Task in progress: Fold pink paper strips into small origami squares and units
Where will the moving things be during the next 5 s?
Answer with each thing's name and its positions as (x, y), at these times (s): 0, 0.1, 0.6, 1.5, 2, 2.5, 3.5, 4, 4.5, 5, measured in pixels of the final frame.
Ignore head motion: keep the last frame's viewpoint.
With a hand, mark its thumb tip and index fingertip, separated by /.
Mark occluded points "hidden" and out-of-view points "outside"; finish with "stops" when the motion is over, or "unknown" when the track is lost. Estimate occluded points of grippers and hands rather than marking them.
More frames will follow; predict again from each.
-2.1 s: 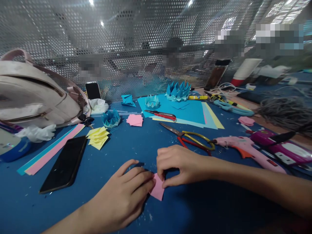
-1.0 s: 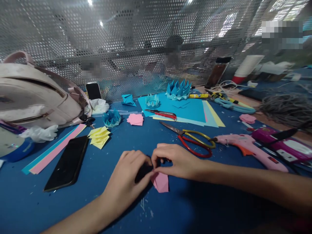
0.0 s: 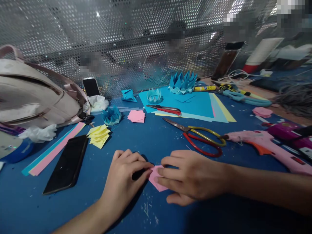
left hand: (151, 168)/(156, 168) (151, 168)/(157, 167) (150, 167)/(155, 169) (149, 169)/(154, 169) (144, 171)/(153, 171) (147, 173)/(152, 171) (148, 170)/(151, 171) (146, 171)/(151, 172) (146, 174)/(150, 174) (148, 176)/(152, 177)
right hand: (166, 201)/(157, 179) (166, 202)/(156, 180) (164, 193)/(159, 175) (162, 177)/(157, 168) (163, 178)/(158, 168) (163, 177)/(157, 168) (165, 183)/(162, 177) (164, 178)/(156, 171) (161, 176)/(156, 171) (163, 178)/(159, 171)

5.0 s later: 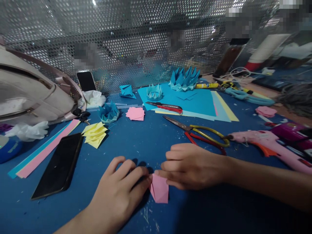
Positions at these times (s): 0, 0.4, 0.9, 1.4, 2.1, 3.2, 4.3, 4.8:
left hand: (149, 180)/(153, 181) (148, 180)/(153, 180) (148, 179)/(150, 183) (147, 182)/(149, 184) (153, 173)/(151, 174) (154, 183)/(153, 189) (153, 189)/(154, 188) (148, 193)/(155, 188)
right hand: (166, 182)/(160, 174) (168, 177)/(159, 171) (165, 184)/(155, 175) (160, 191)/(148, 175) (172, 208)/(164, 186) (169, 196)/(162, 178) (168, 191)/(167, 179) (166, 191)/(160, 178)

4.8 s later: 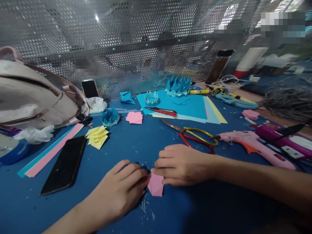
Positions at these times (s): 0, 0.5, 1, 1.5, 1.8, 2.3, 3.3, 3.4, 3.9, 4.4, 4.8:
small folded pink paper: (156, 183) (154, 182) (157, 180) (158, 177) stops
left hand: (145, 185)/(151, 181) (147, 185)/(150, 181) (152, 196)/(158, 182) (149, 200)/(155, 183) (150, 201)/(154, 181) (150, 207)/(153, 181) (150, 207)/(153, 181) (150, 207)/(153, 180) (150, 207)/(154, 181) (150, 208)/(154, 180) (151, 214)/(156, 181)
right hand: (160, 183)/(156, 173) (162, 182)/(161, 181) (155, 171)/(156, 170) (153, 167)/(153, 168) (155, 166)/(156, 169) (155, 168)/(153, 167) (156, 167)/(155, 167) (157, 165)/(156, 167) (158, 165)/(158, 168) (159, 168)/(158, 169) (154, 171)/(156, 166)

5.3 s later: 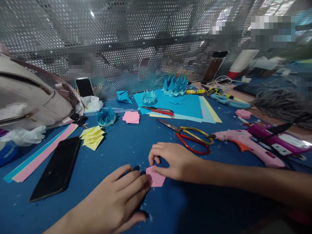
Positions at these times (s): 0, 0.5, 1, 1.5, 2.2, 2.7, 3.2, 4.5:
left hand: (151, 219)/(152, 186) (149, 211)/(152, 183) (147, 211)/(152, 182) (148, 214)/(152, 181) stops
right hand: (153, 169)/(153, 165) (152, 168)/(151, 168) (154, 165)/(155, 168) (159, 172)/(165, 172) (154, 167)/(156, 166) (153, 168)/(153, 169) (156, 171)/(161, 173) (161, 172)/(165, 173)

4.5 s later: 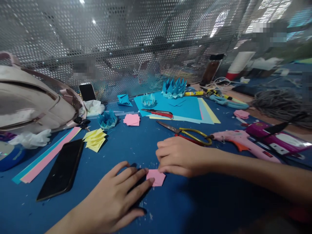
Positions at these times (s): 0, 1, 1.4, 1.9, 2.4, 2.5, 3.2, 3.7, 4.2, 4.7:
left hand: (146, 211)/(153, 180) (147, 207)/(156, 183) (148, 205)/(155, 183) (149, 209)/(155, 183) (151, 214)/(154, 184) (151, 215)/(154, 184) (151, 221)/(156, 184) stops
right hand: (160, 171)/(164, 172) (154, 168)/(152, 167) (155, 166)/(153, 167) (154, 166)/(154, 167) (156, 163)/(158, 166) (156, 163)/(159, 167) (160, 167)/(163, 167) (156, 168)/(157, 166) (157, 172)/(159, 171) (162, 168)/(161, 172)

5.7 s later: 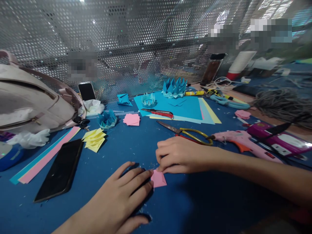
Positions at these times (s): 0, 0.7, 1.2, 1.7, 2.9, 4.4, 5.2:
small folded pink paper: (158, 178) (158, 178) (158, 178) (152, 175) (156, 183) stops
left hand: (151, 223)/(156, 185) (150, 223)/(156, 185) (149, 222)/(157, 184) (164, 232)/(161, 189) outside/(155, 192) outside/(167, 187) outside/(166, 186)
right hand: (162, 173)/(161, 173) (158, 175)/(157, 168) (156, 170)/(156, 167) (158, 169)/(163, 171) (161, 172)/(158, 181) (161, 180)/(162, 181) (159, 181)/(160, 179)

